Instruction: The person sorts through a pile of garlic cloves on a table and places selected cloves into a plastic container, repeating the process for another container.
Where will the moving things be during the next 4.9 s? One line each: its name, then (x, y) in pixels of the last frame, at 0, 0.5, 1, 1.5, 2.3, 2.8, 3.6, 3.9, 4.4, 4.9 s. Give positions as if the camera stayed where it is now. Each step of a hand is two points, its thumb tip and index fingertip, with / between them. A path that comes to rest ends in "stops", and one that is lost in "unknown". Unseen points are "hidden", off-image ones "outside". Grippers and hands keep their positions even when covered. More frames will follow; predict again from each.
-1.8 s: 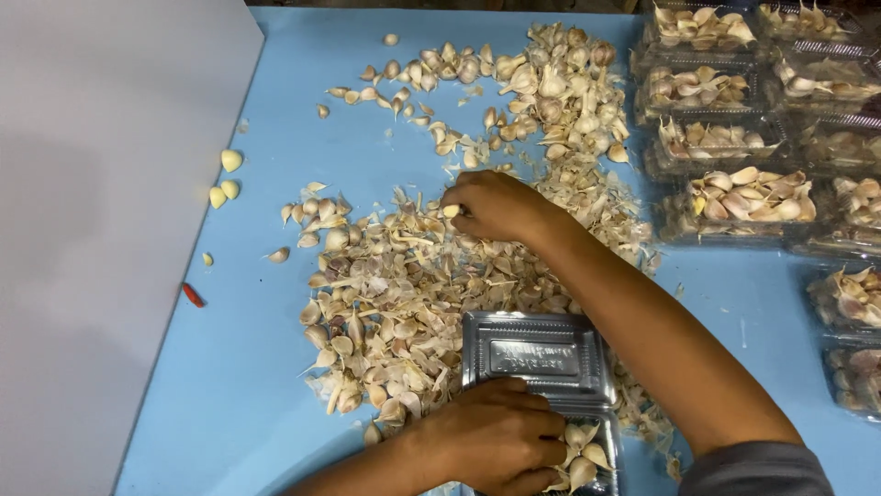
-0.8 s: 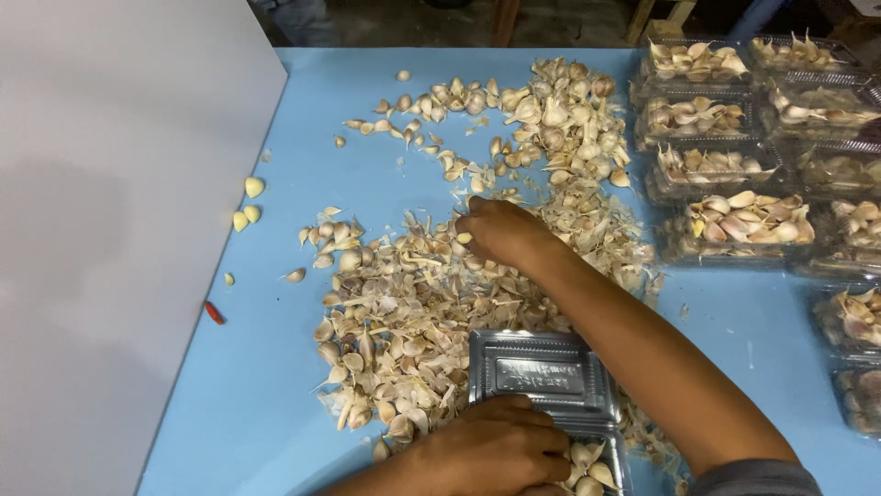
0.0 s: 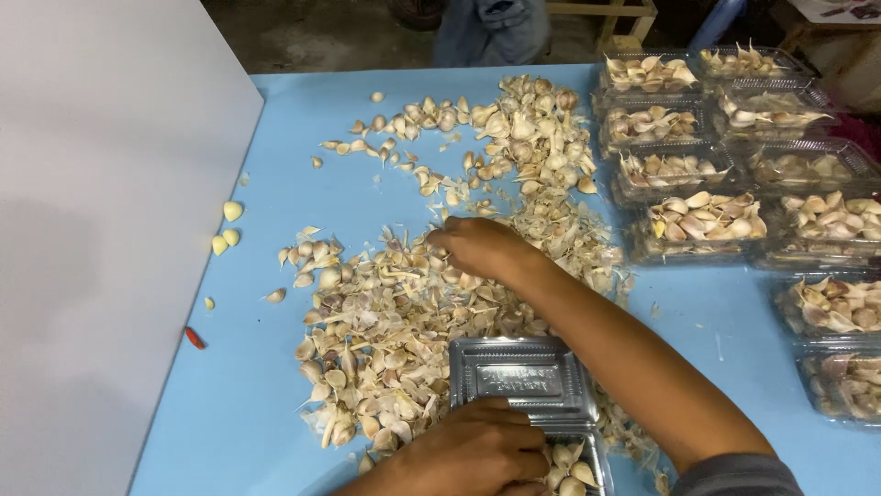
small handful of pale garlic cloves: hidden hidden hidden (466, 240) (549, 466) hidden hidden hidden hidden hidden
left hand: (551, 492)/(529, 475) (548, 487)/(533, 473) (548, 482)/(530, 472) (543, 478)/(522, 472) (516, 404)/(508, 401) outside/(530, 495) outside/(512, 474) outside/(507, 469) outside/(518, 487) outside/(554, 475)
right hand: (460, 255)/(432, 248) (446, 266)/(423, 266) (448, 260)/(435, 267) (455, 240)/(451, 236) (557, 485)/(548, 459) outside/(552, 480) outside/(572, 483) outside/(570, 484) outside/(560, 493) outside/(612, 487)

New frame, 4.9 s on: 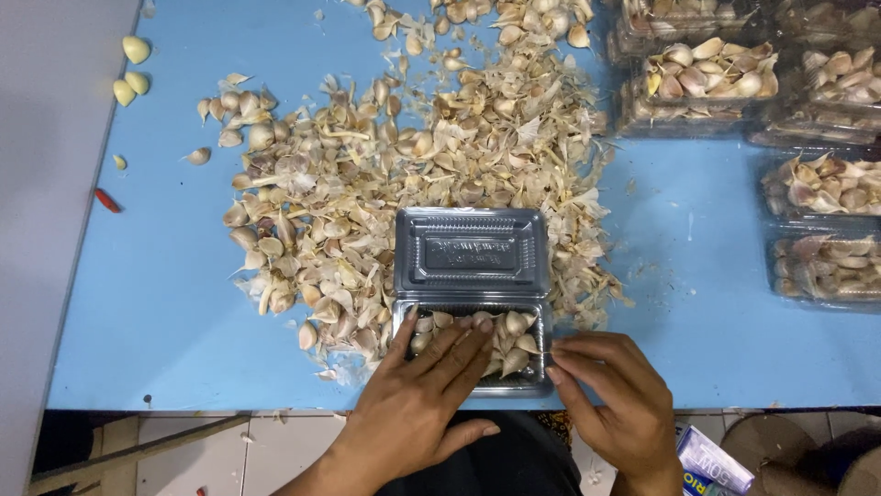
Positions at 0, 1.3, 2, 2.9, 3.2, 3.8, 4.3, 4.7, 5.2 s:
left hand: (501, 429)/(494, 343) (426, 354)/(389, 281) (421, 335)/(395, 265) (425, 311)/(389, 246) (427, 306)/(395, 256) (417, 301)/(411, 266) (417, 297)/(423, 271) (419, 296)/(422, 260) (411, 297)/(415, 285)
right hand: (551, 371)/(551, 354) (529, 314)/(550, 271) (532, 325)/(555, 270) (545, 313)/(577, 255) (543, 306)/(578, 250) (544, 304)/(579, 250) (548, 313)/(547, 303) (558, 306)/(552, 305) (546, 313)/(540, 307)

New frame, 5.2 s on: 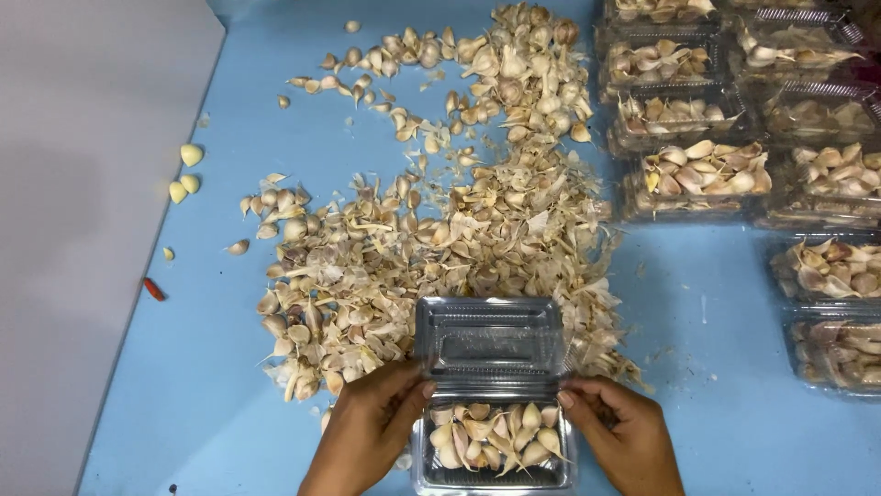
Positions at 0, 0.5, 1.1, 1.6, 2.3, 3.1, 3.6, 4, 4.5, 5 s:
clear plastic clamshell container of garlic: (493, 391) (499, 387) (516, 390) (585, 395) outside (876, 307) (875, 305) (880, 314) (862, 313) (813, 310)
left hand: (430, 388)/(433, 374) (432, 402)/(436, 365) (453, 429)/(451, 350) (537, 455)/(540, 370) (867, 367)/(858, 346) (880, 367)/(820, 252) outside/(820, 255) outside/(848, 243) outside/(854, 247) (751, 379)/(751, 278)
right hand: (564, 399)/(557, 392) (574, 379)/(571, 393) (595, 363)/(592, 380) (684, 394)/(670, 401) outside outside outside outside outside outside

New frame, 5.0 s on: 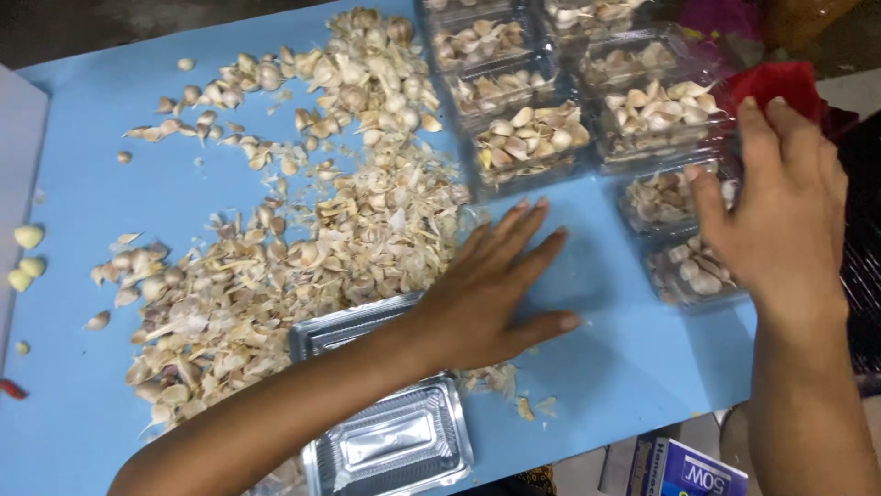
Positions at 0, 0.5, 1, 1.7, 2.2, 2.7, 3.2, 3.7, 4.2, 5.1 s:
plump pinkish garlic clove: hidden hidden hidden (278, 268) (267, 299) (277, 319) (306, 378) (339, 447) stops
slender tan garlic clove: hidden hidden hidden hidden hidden hidden hidden hidden (358, 394) (382, 430)
left hand: (568, 321)/(563, 228) (179, 314)/(173, 287) (185, 311)/(182, 294) (192, 316)/(183, 295) (247, 325)/(229, 293) (251, 334)/(236, 313) (326, 441)/(333, 446) (304, 423)/(308, 407) (255, 347)/(247, 336) (280, 351)/(280, 332)
right hand: (693, 173)/(745, 107) (358, 289)/(336, 259) (283, 266)/(262, 242) (287, 277)/(271, 273) (249, 315)/(252, 300) (278, 320)/(267, 305) (284, 260)/(271, 251) (283, 256)/(277, 257) (340, 410)/(343, 400) (295, 274)/(277, 283)

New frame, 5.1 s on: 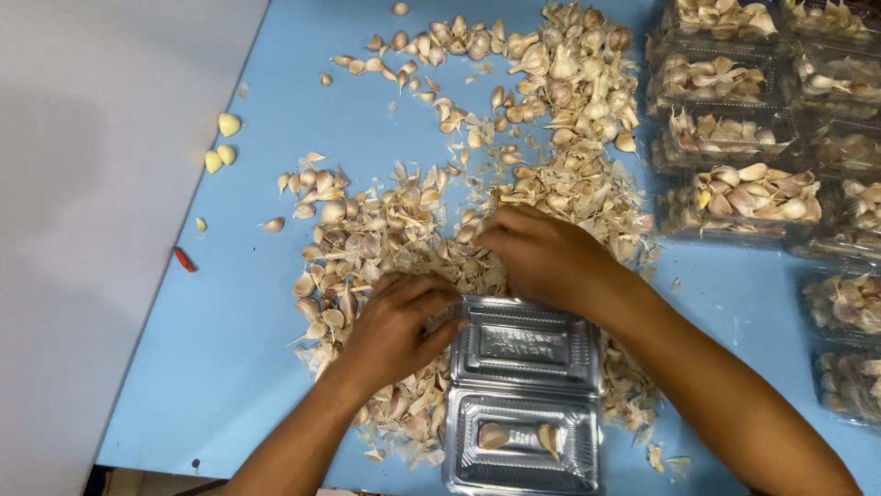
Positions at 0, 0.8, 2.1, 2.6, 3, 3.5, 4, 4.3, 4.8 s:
pair of cream garlic cloves: hidden hidden hidden hidden (439, 231) (460, 213) (504, 234) (498, 245) (489, 261)
right hand: (498, 254)/(476, 256) (467, 219)/(450, 219) (456, 238)/(441, 237) (448, 244)/(442, 241) (443, 249)/(435, 233) (461, 232)/(453, 219) (507, 245)/(490, 224) (525, 250)/(512, 243) (492, 278)/(486, 268)

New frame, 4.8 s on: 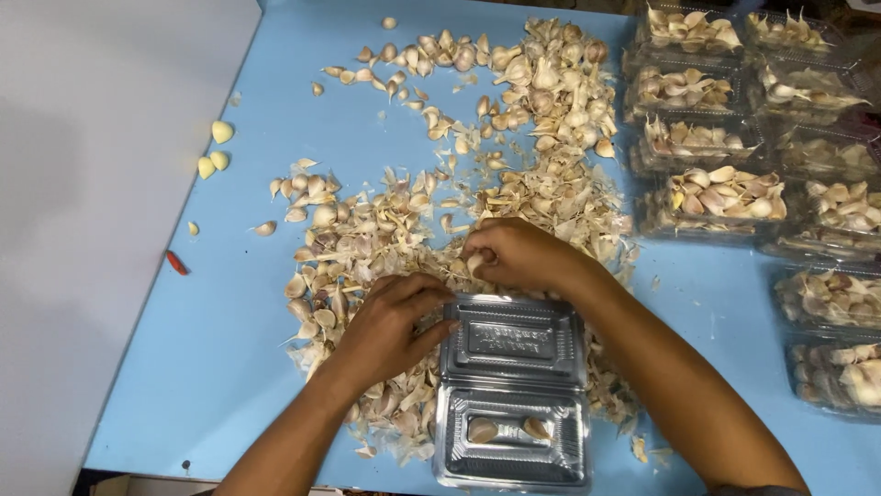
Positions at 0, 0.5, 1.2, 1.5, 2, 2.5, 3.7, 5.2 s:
pair of cream garlic cloves: (476, 262) (489, 264) (514, 231) (515, 297) (516, 366) (517, 433) stops
handful of unpeeled garlic cloves: (312, 194) (312, 194) (312, 194) (312, 194) (312, 194) (312, 194) (308, 184) (479, 285)
left hand: (450, 325)/(456, 302) (450, 324)/(456, 302) (449, 326)/(454, 303) (446, 325)/(454, 304) (402, 271)/(395, 254) (258, 237)/(244, 214) (269, 232)/(266, 224) (308, 223)/(310, 207)
right hand: (480, 277)/(474, 268) (496, 277)/(495, 266) (511, 228)/(495, 221) (503, 311)/(494, 311) (539, 455)/(527, 450) (382, 273)/(368, 259) (291, 220)/(279, 201) (480, 295)/(481, 289)

